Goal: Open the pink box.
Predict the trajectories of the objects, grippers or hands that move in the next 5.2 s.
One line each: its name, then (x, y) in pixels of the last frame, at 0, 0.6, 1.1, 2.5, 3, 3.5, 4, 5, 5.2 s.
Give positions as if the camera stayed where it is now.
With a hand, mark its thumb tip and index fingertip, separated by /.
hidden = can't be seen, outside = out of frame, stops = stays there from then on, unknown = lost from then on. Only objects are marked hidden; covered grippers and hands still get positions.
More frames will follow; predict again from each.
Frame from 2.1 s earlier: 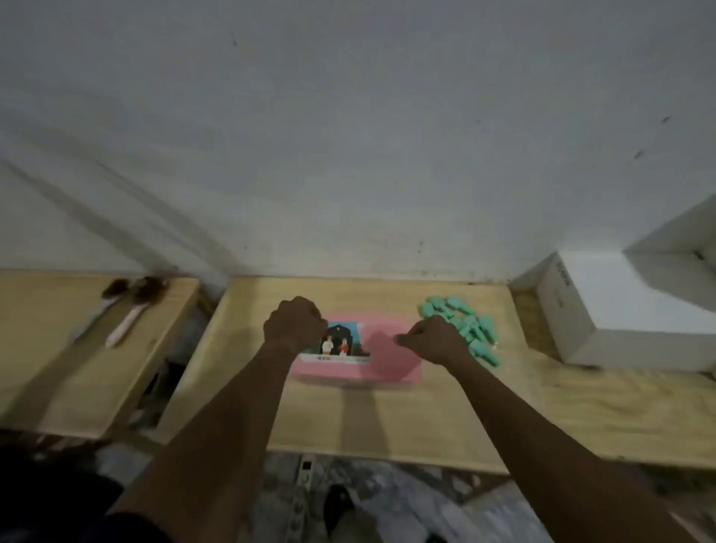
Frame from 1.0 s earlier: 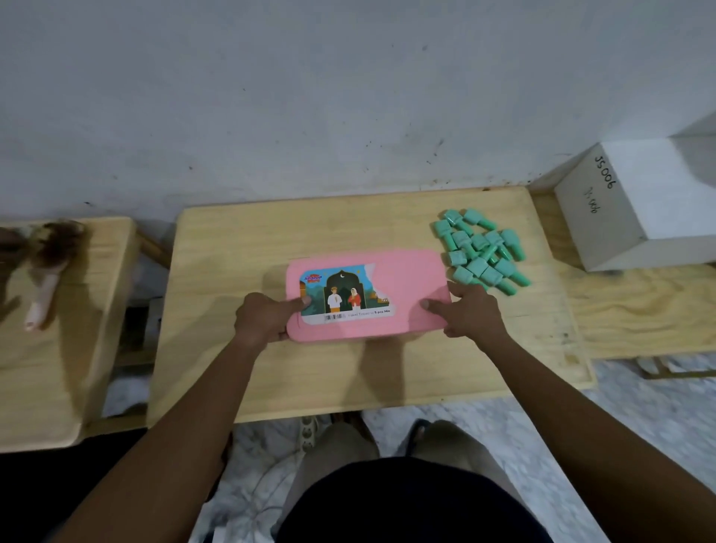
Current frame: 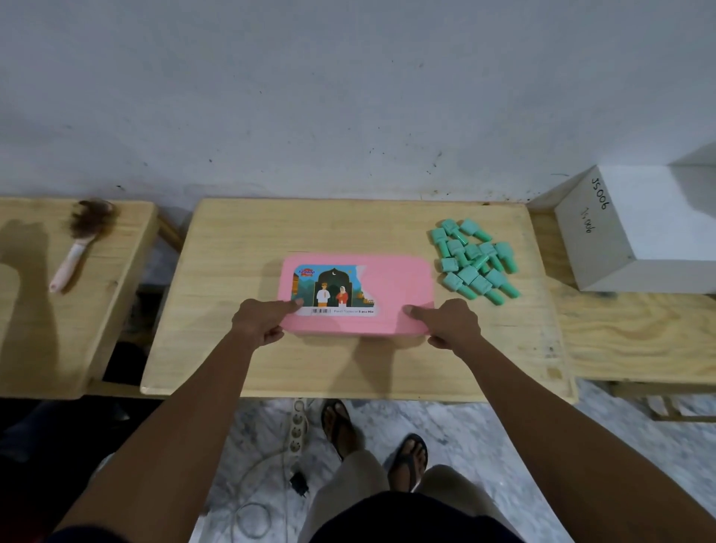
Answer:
left hand: (301, 303)/(285, 316) (303, 304)/(286, 317) (302, 306)/(289, 314) (296, 269)/(293, 285) (313, 270)/(290, 271) (307, 266)/(289, 266) (292, 264)/(290, 265) (348, 260)/(324, 262) (327, 242)/(313, 251)
right hand: (404, 305)/(428, 323) (406, 308)/(426, 313) (406, 302)/(424, 305) (403, 277)/(430, 281) (403, 270)/(426, 266) (405, 248)/(414, 236) (411, 252)/(409, 241) (407, 305)/(415, 309) (405, 302)/(408, 297)

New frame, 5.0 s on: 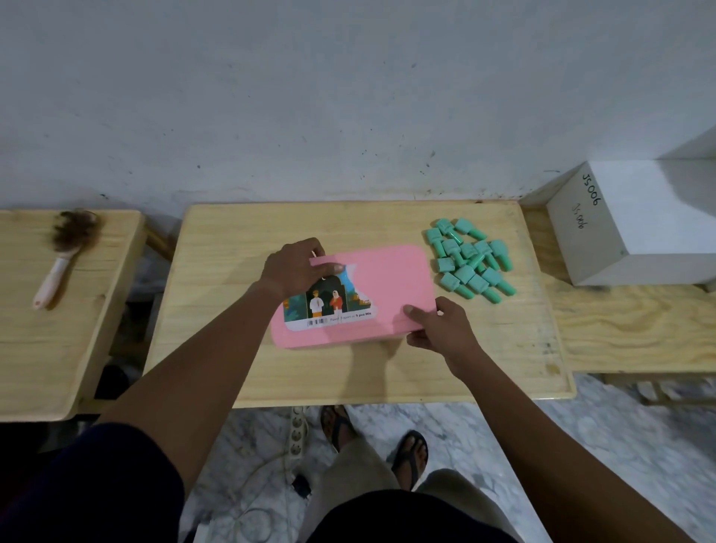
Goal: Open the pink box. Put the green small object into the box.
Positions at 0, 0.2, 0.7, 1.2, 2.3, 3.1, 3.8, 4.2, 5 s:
pink box lid with picture sticker: (355, 296) (354, 295) (353, 293) (350, 245) (347, 226) stops
clear plastic box: (358, 340) (356, 343) (354, 342) (352, 315) (352, 315) (359, 311) stops
small green bottle: (436, 241) (436, 241) (436, 241) (436, 241) (436, 241) (436, 241) (434, 251) (437, 249) (386, 265)
small green bottle: (454, 251) (454, 251) (454, 251) (454, 251) (454, 251) (454, 251) (451, 250) (467, 240) (430, 262)
left hand: (345, 266)/(320, 268) (323, 248)/(308, 257) (285, 294)/(280, 295) (272, 258)/(263, 236) (300, 233)/(294, 225) (311, 268)/(315, 271) (435, 236)/(448, 234) (438, 242)/(441, 240) (392, 249)/(384, 240)
right hand: (406, 308)/(414, 312) (405, 307)/(408, 301) (410, 320)/(406, 307) (417, 257)/(438, 238) (393, 237)/(407, 234) (427, 267)/(426, 269) (454, 254)/(466, 257) (483, 229)/(481, 232) (448, 252)/(448, 249)

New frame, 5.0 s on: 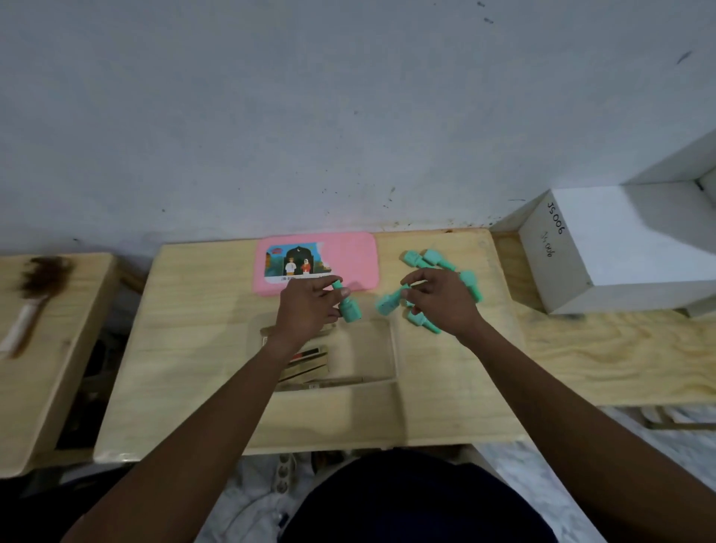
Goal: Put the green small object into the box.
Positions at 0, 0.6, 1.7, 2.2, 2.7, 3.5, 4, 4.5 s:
small green bottle: (347, 305) (362, 321) (367, 318) stops
small green bottle: (390, 301) (383, 319) stops
small green bottle: (415, 260) (415, 260) (415, 260) (415, 260) (428, 269) (394, 246) (359, 303) (362, 328)
small green bottle: (437, 260) (437, 260) (437, 260) (437, 260) (437, 257) (430, 245) (399, 298) (379, 325)
left hand: (346, 291)/(340, 281) (362, 316)/(357, 305) (366, 316)/(366, 309) (388, 283)/(386, 271) (414, 268)/(431, 261) (390, 239)/(390, 228) (362, 295)/(354, 284) (365, 338)/(363, 326)
right hand: (404, 292)/(404, 289) (386, 310)/(385, 304) (388, 315)/(388, 309) (418, 278)/(417, 271) (454, 261)/(447, 256) (455, 241)/(446, 242) (418, 290)/(413, 291) (385, 323)/(383, 315)

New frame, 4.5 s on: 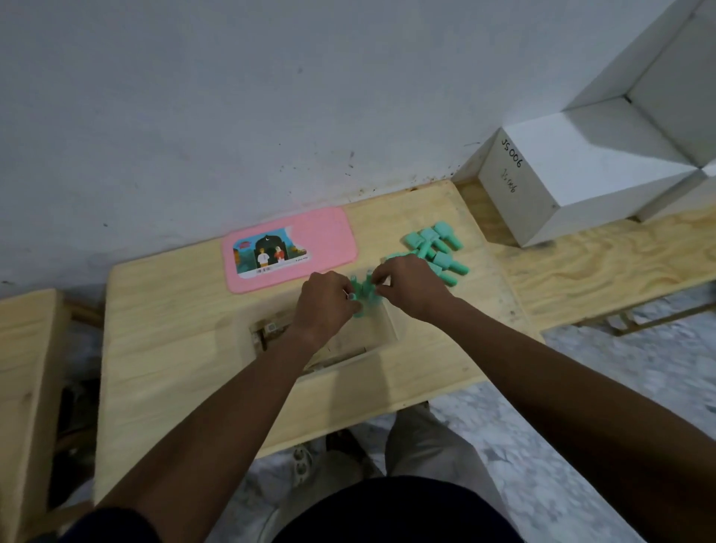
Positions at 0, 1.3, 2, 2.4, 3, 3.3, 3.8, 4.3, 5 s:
small green bottle: (396, 264) (396, 264) (405, 255) (396, 249) (369, 262) (359, 295) (359, 303) stops
small green bottle: hidden hidden (419, 261) (425, 260) (412, 254) (397, 287) (380, 303) stops
left hand: (360, 306)/(355, 295) (373, 276)/(371, 263) (407, 253)/(412, 247) (399, 250)/(401, 240) (370, 254)/(364, 244) (361, 293)/(354, 282) (362, 312)/(361, 302) (366, 307)/(364, 308) (407, 274)/(403, 261)
right hand: (376, 287)/(372, 281) (404, 265)/(406, 259) (424, 236)/(430, 238) (429, 238)/(425, 237) (430, 246)/(421, 237) (414, 279)/(401, 271) (389, 294)/(375, 290) (386, 295)/(374, 289) (438, 265)/(434, 257)

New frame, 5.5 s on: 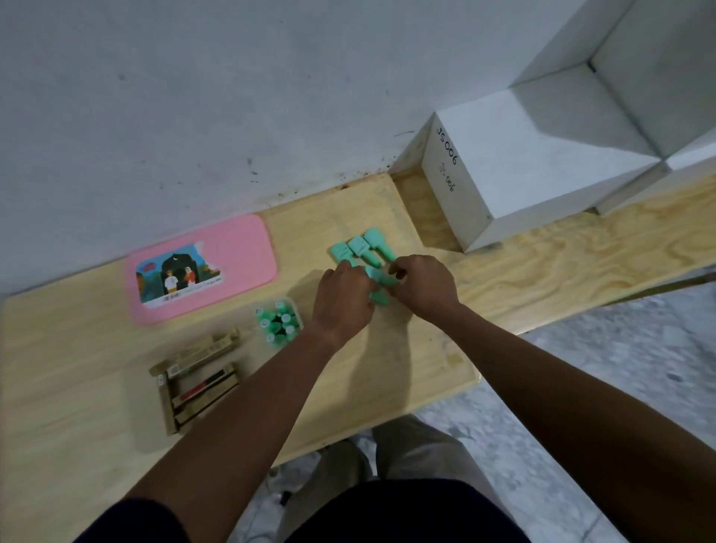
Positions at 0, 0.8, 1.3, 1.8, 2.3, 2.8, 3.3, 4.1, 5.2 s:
small green bottle: (370, 275) (361, 279) (268, 342) (265, 367) (272, 350) (275, 348) hidden hidden hidden
small green bottle: (386, 279) (384, 277) (290, 349) (276, 370) (278, 362) (277, 362) hidden hidden hidden
small green bottle: (378, 297) (378, 297) (378, 297) hidden hidden hidden (337, 303) (335, 284) (273, 368)
small green bottle: (342, 254) (342, 254) (342, 254) (342, 254) (342, 254) (342, 254) (343, 258) (354, 271) (287, 359)
left hand: (372, 294)/(376, 282) (358, 279)/(357, 266) (256, 343)/(243, 334) (265, 370)/(254, 357) (277, 361)/(274, 354) (278, 366)/(270, 349) (326, 301)/(330, 286) (331, 289)/(328, 278) (269, 376)/(272, 361)
right hand: (391, 284)/(390, 273) (404, 269)/(397, 265) (309, 320)/(312, 310) (295, 354)/(293, 340) (288, 346)/(286, 337) (285, 349)/(287, 334) (349, 280)/(349, 270) (360, 267)/(363, 263) (293, 355)/(287, 346)

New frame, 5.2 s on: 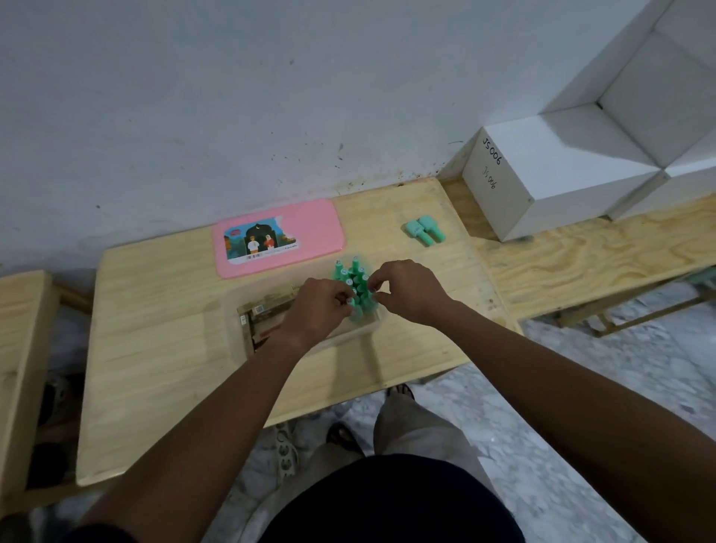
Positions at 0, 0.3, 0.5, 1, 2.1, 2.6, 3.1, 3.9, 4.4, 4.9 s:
small green bottle: (417, 232) (417, 232) (417, 232) (417, 232) (428, 225) (388, 225) (354, 275) (357, 315) stops
small green bottle: (431, 227) (431, 227) (431, 227) (431, 227) (439, 233) (420, 221) (386, 262) (377, 304) (373, 310) (372, 311)
left hand: (350, 309)/(352, 298) (357, 311)/(355, 303) (359, 311)/(355, 303) (364, 291)/(359, 276) (417, 241)/(425, 236) (384, 211)/(387, 203) (353, 262)/(344, 258) (363, 310)/(351, 306) (370, 316)/(360, 306) (366, 324)/(354, 322)
right hand: (373, 291)/(366, 286) (374, 293)/(369, 288) (374, 296)/(370, 290) (385, 278)/(387, 270) (447, 235)/(442, 231) (443, 213)/(434, 215) (406, 249)/(404, 249) (385, 292)/(384, 285) (379, 303)/(375, 298) (375, 306)/(375, 302)

